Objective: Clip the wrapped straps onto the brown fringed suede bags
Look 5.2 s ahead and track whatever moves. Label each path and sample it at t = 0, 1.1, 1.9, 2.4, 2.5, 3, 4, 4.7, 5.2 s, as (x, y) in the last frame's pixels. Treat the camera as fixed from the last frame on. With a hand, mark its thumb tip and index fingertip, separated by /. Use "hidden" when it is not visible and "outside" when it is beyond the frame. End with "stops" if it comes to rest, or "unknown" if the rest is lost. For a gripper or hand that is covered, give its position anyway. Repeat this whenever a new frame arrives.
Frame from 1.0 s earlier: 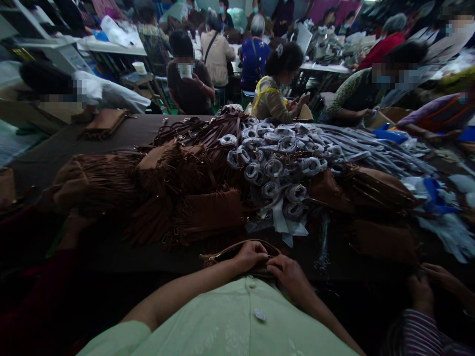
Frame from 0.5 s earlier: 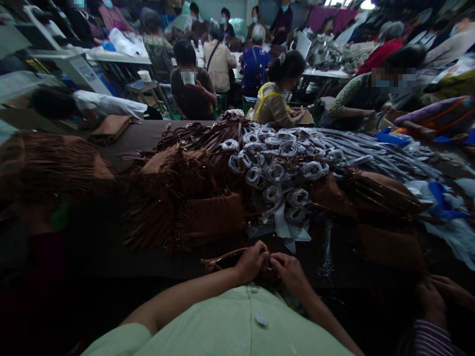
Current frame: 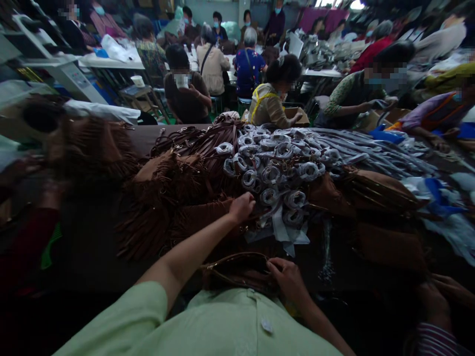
brown fringed suede bag: (239, 271) (246, 272) (248, 272) (246, 274) (246, 274) (248, 274) (250, 276) (247, 278) (246, 280)
coiled strap in white wrapping: hidden (239, 234) (239, 242) (238, 245) (238, 245) (237, 243) (236, 245) stops
left hand: (257, 204)/(255, 202) (261, 249)/(262, 241) (269, 255)/(271, 251) (267, 255)/(272, 254) (269, 255)/(271, 255) (267, 248)/(266, 248) (272, 252)/(271, 251) (273, 262)/(270, 255) (272, 265)/(269, 257)
right hand: (270, 263)/(266, 267) (273, 270)/(269, 275) (272, 258)/(270, 265) (271, 258)/(268, 265) (270, 259)/(268, 265) (272, 261)/(275, 252) (289, 252)/(287, 246) (274, 260)/(272, 258) (273, 263)/(270, 262)

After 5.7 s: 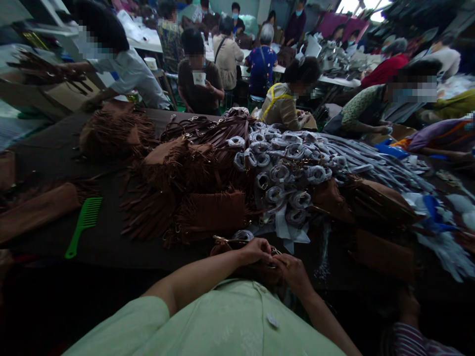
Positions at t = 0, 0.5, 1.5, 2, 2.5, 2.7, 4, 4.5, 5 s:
brown fringed suede bag: (249, 269) (245, 263) (247, 267) (234, 270) (233, 273) (237, 272) hidden hidden hidden
coiled strap in white wrapping: (244, 237) (243, 236) (251, 257) (243, 265) hidden hidden hidden hidden hidden
left hand: (275, 261)/(270, 254) (264, 261)/(268, 259) (255, 278)/(249, 273) (224, 257)/(223, 259) (229, 259)/(230, 253) (231, 256)/(236, 251) (257, 232)/(249, 232) (221, 235)/(217, 236) (207, 234)/(210, 216)
right hand: (276, 259)/(272, 259) (248, 236)/(253, 239) (259, 264)/(257, 259) (246, 269)/(244, 262) (232, 263)/(231, 266) (253, 263)/(251, 266) unknown

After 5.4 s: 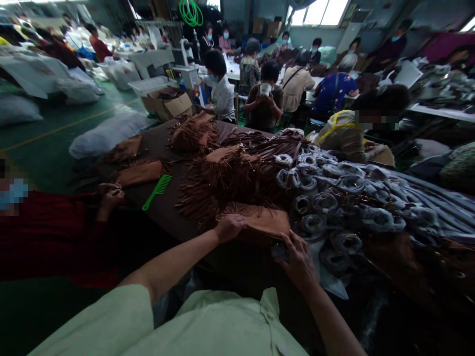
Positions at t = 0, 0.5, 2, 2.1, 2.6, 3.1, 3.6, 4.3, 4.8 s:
brown fringed suede bag: (258, 222) (278, 265) (284, 239) (273, 245) (280, 267) (278, 267) (277, 268) (265, 280) (272, 290)
left hand: (247, 228)/(249, 226) (247, 237)/(248, 244) (272, 299)/(276, 290) (275, 283)/(276, 290) (297, 279)/(301, 307) (300, 295)/(300, 300) (296, 305)/(295, 312) (230, 255)/(222, 262) (270, 279)/(269, 282)
right hand: (283, 255)/(285, 234) (313, 273)/(304, 263) (277, 275)/(278, 277) (277, 280)/(279, 279) (290, 311)/(281, 303) (314, 314)/(307, 296) (303, 310)/(296, 306) (310, 311)/(306, 306) (300, 306)/(295, 291)

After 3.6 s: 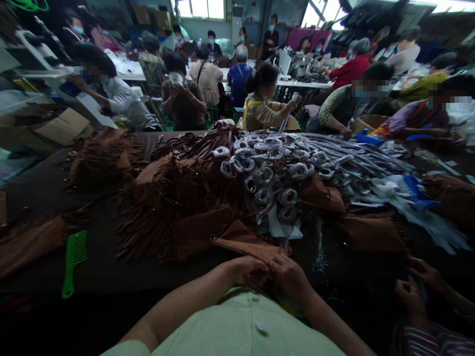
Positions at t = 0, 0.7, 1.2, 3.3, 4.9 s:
brown fringed suede bag: (249, 249) (242, 266) (251, 270) (249, 261) (262, 262)
left hand: (269, 269)/(270, 275) (198, 270)/(194, 283) (244, 264)/(245, 266) unknown
right hand: (274, 269)/(270, 269) (279, 266)/(276, 265) (272, 268)/(265, 259) (272, 290)/(264, 288) (327, 238)/(327, 241)

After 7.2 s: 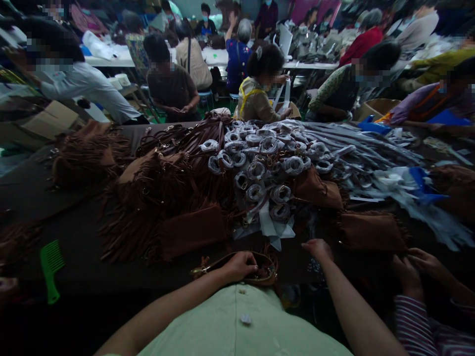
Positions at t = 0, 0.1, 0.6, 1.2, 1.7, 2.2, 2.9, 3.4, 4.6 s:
brown fringed suede bag: (246, 271) (246, 270) (245, 271) (243, 273) (240, 271) (235, 272) (233, 271) (232, 270) (227, 263)
coiled strap in white wrapping: (255, 194) (255, 194) (255, 194) (255, 194) (255, 194) (255, 194) (255, 194) (255, 194) (226, 230)
small white tag: hidden hidden hidden hidden (270, 244) hidden hidden (250, 272) (248, 264)
left hand: (256, 270)/(256, 268) (256, 269)/(255, 268) (256, 269)/(256, 267) (257, 273)/(259, 271) (259, 270)/(258, 269) (256, 270)/(256, 269) (250, 259)/(252, 260) (248, 256)/(251, 258) (222, 238)/(223, 239)
right hand: (304, 244)/(306, 245) (305, 241)/(305, 242) (300, 224)/(301, 225) (299, 223)/(301, 224) (275, 248)/(274, 252) (257, 268)/(259, 274) (257, 261)/(253, 264) (250, 260)/(248, 260) (251, 259)/(248, 261)

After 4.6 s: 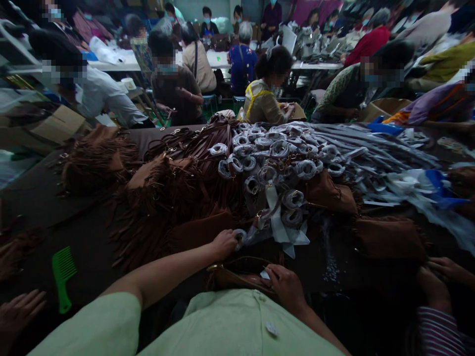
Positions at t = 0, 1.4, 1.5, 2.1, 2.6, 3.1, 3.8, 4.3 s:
brown fringed suede bag: (243, 274) (252, 279) (250, 278) (253, 279) stops
coiled strap in white wrapping: (238, 237) (234, 249) stops
left hand: (235, 247)/(236, 247) (268, 259)/(272, 256) (268, 257)/(272, 257) (267, 255)/(264, 254) (274, 251)/(270, 250) (276, 257)/(276, 255) (276, 262)/(273, 254) (275, 263)/(271, 255)
right hand: (269, 270)/(265, 272) (274, 257)/(271, 262) (273, 257)/(271, 263) (269, 266)/(269, 262) (279, 257)/(277, 255) (283, 252)/(280, 249) (278, 260)/(275, 259) (275, 262)/(273, 261)

